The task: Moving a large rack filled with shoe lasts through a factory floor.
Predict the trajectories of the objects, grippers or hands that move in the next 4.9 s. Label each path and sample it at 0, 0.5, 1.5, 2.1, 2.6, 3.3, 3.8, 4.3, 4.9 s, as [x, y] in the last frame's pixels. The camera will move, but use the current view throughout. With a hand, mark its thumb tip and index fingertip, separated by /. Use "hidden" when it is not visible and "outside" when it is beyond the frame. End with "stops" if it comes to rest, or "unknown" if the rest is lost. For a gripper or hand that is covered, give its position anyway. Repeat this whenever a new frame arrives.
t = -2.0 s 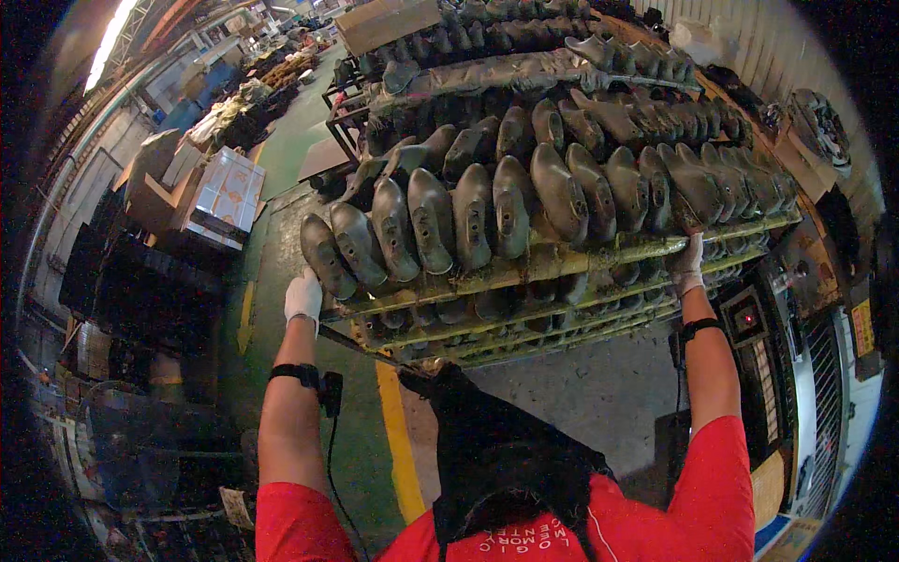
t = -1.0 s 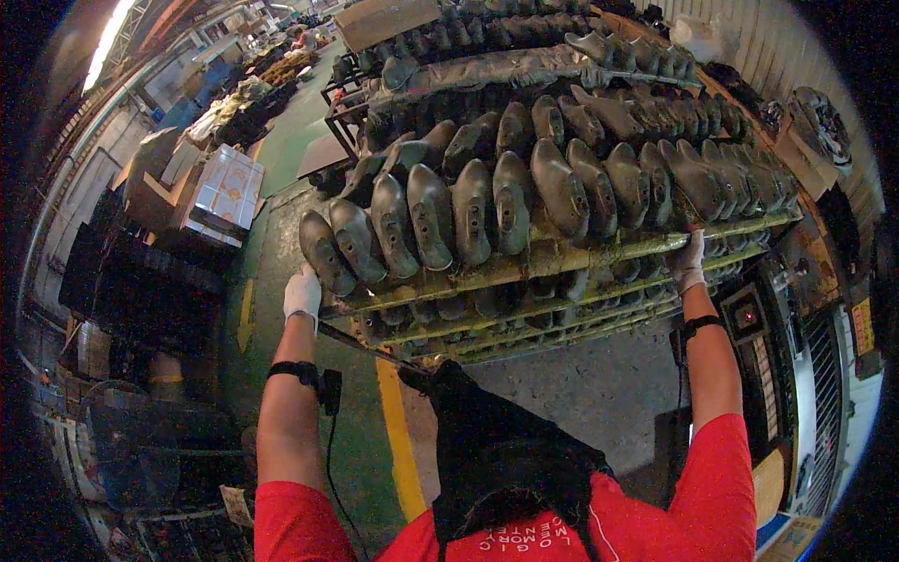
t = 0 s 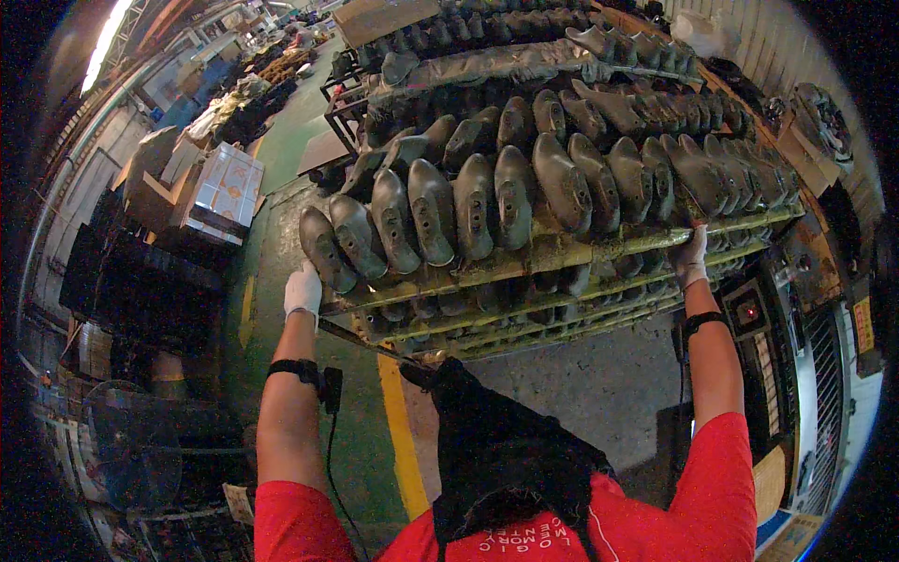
left hand: [310, 260]/[306, 277] [308, 259]/[306, 277] [308, 259]/[306, 277] [309, 260]/[306, 277] [308, 261]/[306, 279] [307, 263]/[304, 279] [286, 263]/[296, 272] [304, 267]/[304, 274] [321, 259]/[326, 276]
right hand: [702, 222]/[681, 212] [699, 222]/[685, 212] [698, 222]/[682, 211] [696, 221]/[680, 211] [699, 220]/[681, 211] [694, 219]/[678, 211] [681, 218]/[665, 212] [681, 227]/[667, 218] [700, 220]/[688, 219]

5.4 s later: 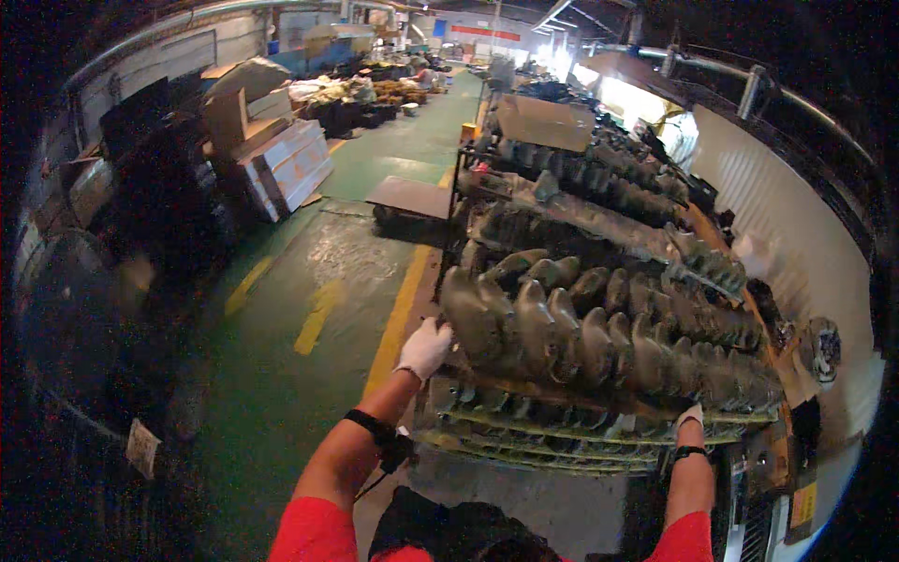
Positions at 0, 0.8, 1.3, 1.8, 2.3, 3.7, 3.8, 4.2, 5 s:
left hand: [446, 326]/[433, 328] [449, 341]/[431, 337] [443, 344]/[430, 338] [435, 335]/[425, 338] [419, 331]/[413, 332] [417, 320]/[410, 329] stops
right hand: [698, 399]/[687, 402] [698, 405]/[688, 411] [697, 416]/[692, 416] [690, 408]/[677, 401] [682, 405]/[669, 398] stops

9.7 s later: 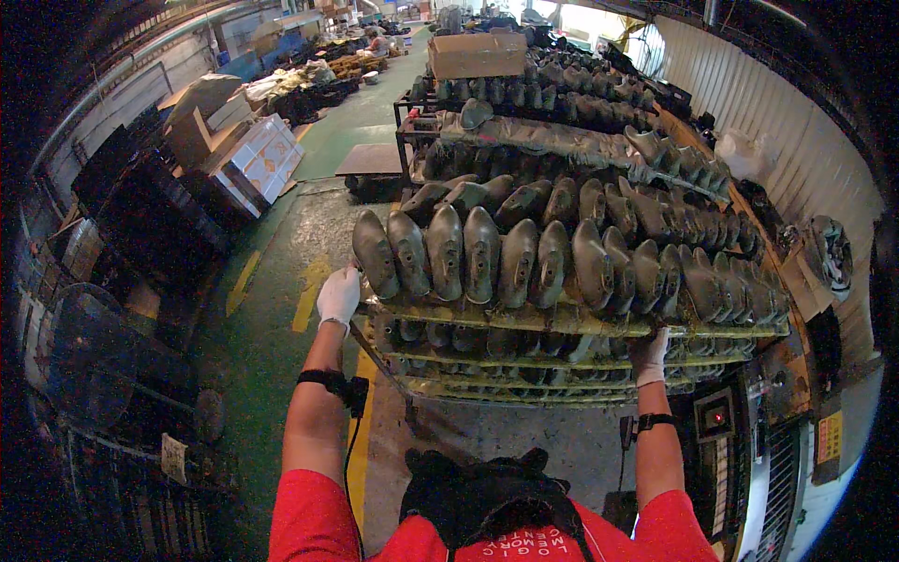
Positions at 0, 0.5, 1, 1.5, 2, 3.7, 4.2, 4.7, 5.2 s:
right hand: [663, 324]/[649, 311] [663, 322]/[648, 311] [661, 323]/[648, 312] [662, 322]/[648, 312] [661, 321]/[649, 312] [653, 318]/[636, 313] [650, 317]/[633, 310] [650, 317]/[631, 307] [642, 318]/[625, 309]

